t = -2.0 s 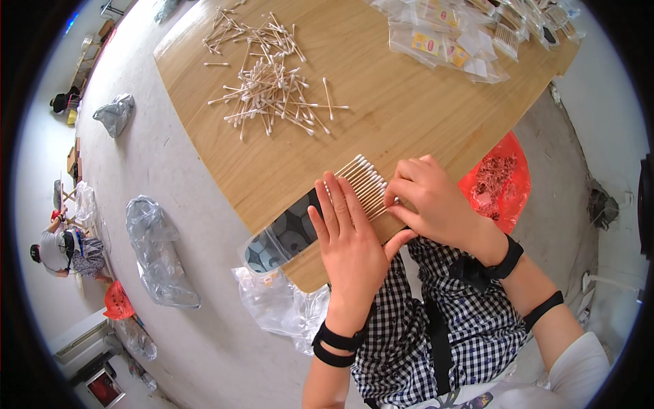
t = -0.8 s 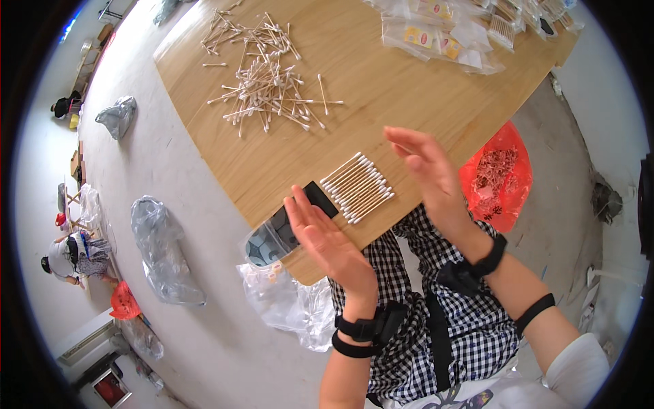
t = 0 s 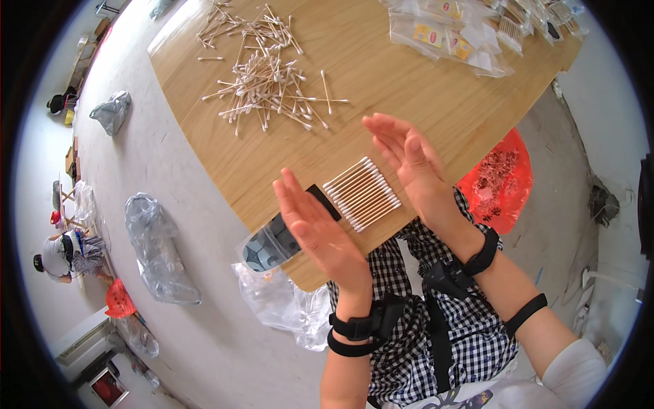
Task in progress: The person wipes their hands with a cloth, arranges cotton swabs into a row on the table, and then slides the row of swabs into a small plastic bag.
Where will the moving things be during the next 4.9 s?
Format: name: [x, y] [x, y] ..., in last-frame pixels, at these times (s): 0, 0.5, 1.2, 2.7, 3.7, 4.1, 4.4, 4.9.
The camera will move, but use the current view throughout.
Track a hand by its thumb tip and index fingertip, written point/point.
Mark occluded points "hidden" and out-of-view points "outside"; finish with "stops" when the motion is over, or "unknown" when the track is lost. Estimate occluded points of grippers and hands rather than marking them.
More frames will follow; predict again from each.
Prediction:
row of cotton swabs: [362, 194] [369, 184] hidden hidden hidden hidden [371, 185] [372, 186]
left hand: [287, 227]/[281, 179] [423, 210]/[350, 170] unknown
right hand: [418, 131]/[375, 120] [443, 136]/[411, 120] [382, 155]/[382, 152] [405, 176]/[401, 187] [402, 169]/[397, 175] [402, 165]/[393, 169] stops

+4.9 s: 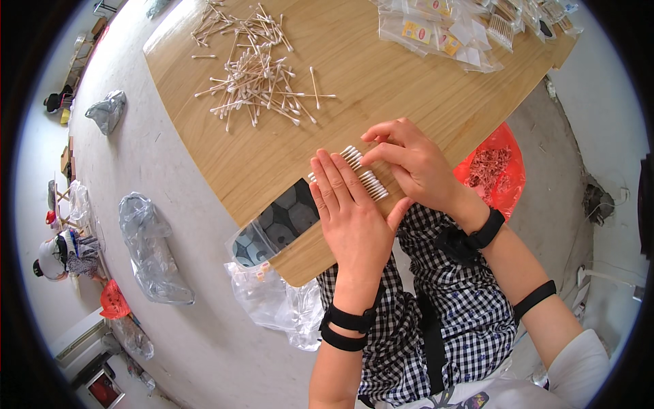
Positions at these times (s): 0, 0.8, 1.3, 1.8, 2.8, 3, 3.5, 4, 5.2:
row of cotton swabs: [361, 181] [365, 183] [352, 196] [321, 206] [297, 214] [294, 218] [290, 223] hidden [266, 235]
small clear plastic bag: [253, 244] [253, 244] [253, 244] [240, 252] [247, 247] [245, 248] [265, 239] [269, 238] [273, 236]
right hand: [387, 161]/[378, 161] [358, 156]/[357, 152] [371, 147]/[361, 114] [324, 174]/[300, 143] [289, 182]/[266, 152] [284, 187]/[265, 155] [281, 189]/[260, 162] unknown

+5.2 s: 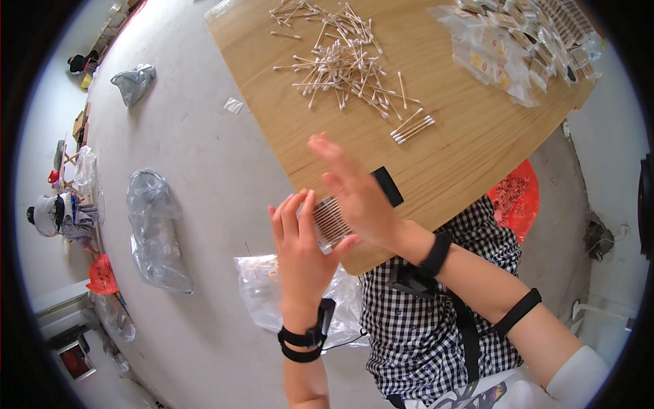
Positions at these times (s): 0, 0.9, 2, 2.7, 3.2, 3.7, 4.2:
small clear plastic bag: [329, 224] [314, 227] stops
small clear plastic bag: hidden [458, 104] [450, 202] [395, 325] [379, 404] [373, 392] [423, 376]
yellow and white label card: hidden [456, 110] [437, 207] [397, 311] [387, 378] [379, 368] [401, 362]
left hand: [351, 239]/[314, 194] [410, 248]/[378, 206] [437, 235]/[422, 216] [396, 335]/[398, 333] [401, 383]/[396, 380] [393, 381]/[395, 382] [395, 365]/[395, 355]
right hand: [324, 181]/[311, 145] [464, 151]/[459, 128] [465, 194]/[456, 202] [423, 353]/[437, 326] [402, 380]/[401, 375] [406, 372]/[400, 365] [438, 355]/[426, 354]

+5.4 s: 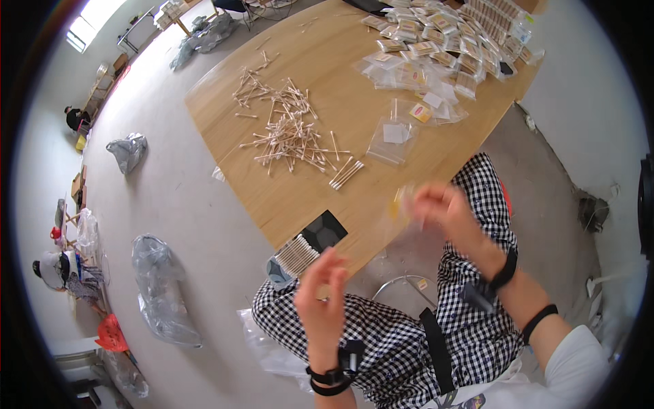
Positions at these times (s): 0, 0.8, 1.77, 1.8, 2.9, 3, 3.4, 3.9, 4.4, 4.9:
small bunch of cotton swabs: [346, 174] [346, 174] [346, 174] [346, 174] [346, 174] [346, 174] [346, 174] [356, 202] [355, 212] [355, 211]
small clear plastic bag: [288, 263] [300, 256] [295, 254] [296, 254] [296, 254] [295, 255] [291, 260] [280, 266] stops
small clear plastic bag: [401, 208] [381, 110] stops
yellow and white label card: [399, 206] [304, 238] [297, 251] [298, 252] [301, 252] [298, 254] [291, 259] stops
left hand: [338, 268]/[334, 255] [273, 248]/[273, 250] [301, 242]/[288, 255] [301, 242]/[288, 255] [295, 241]/[288, 254] [295, 241]/[287, 254] [280, 249]/[265, 254] [328, 179]/[313, 186] [318, 166]/[306, 168] [345, 218]/[339, 217]
right hand: [414, 207]/[413, 207] [321, 231]/[331, 229] [311, 241]/[321, 237] [311, 242]/[321, 238] [315, 221]/[306, 208] [310, 228]/[302, 213] [337, 206]/[322, 182] [369, 202]/[372, 198] [369, 212]/[369, 210] [363, 208]/[353, 198]

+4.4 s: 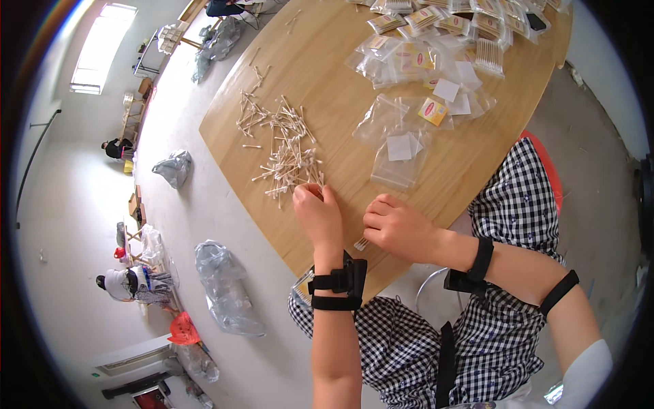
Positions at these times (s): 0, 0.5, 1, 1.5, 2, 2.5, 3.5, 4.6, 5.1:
small bunch of cotton swabs: [363, 242] [363, 240] [368, 224] [368, 218] [369, 234] [376, 218] [373, 222] hidden [365, 220]
left hand: [328, 189]/[317, 193] [358, 244]/[352, 244] [366, 244]/[359, 235] [359, 241]/[357, 237] [369, 248]/[367, 244] [406, 235]/[359, 216] [410, 240]/[357, 218] unknown
right hand: [380, 238]/[380, 235] [372, 235]/[360, 228] [386, 228]/[360, 218] [393, 196]/[389, 198] [373, 219]/[367, 215] [409, 216]/[402, 208] [388, 187]/[384, 184] [385, 193]/[381, 187] [387, 205]/[385, 204]

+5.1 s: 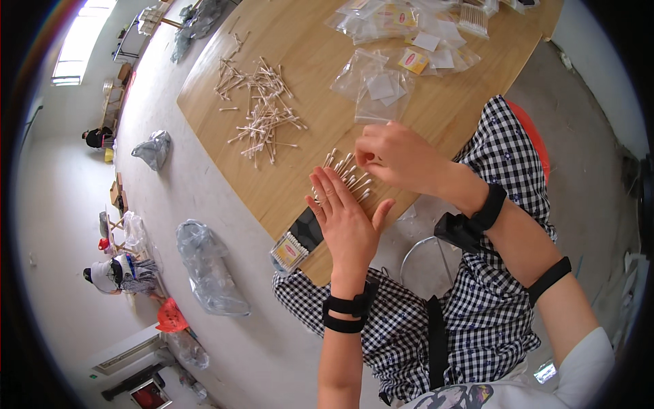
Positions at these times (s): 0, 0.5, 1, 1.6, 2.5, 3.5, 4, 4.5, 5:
left hand: [392, 199]/[328, 170] [401, 204]/[337, 175] [394, 201]/[330, 174] [317, 219]/[315, 212] [327, 209]/[324, 207] [349, 209]/[341, 211] [355, 208]/[347, 206] [310, 217]/[296, 198] [288, 211]/[286, 183]
right hand: [368, 159]/[367, 157] [384, 181]/[378, 173] [566, 137]/[569, 130] [392, 176]/[370, 164] [370, 189]/[371, 188] [372, 190]/[374, 189] [372, 167]/[371, 158] [353, 137]/[342, 135] [346, 124]/[329, 129]

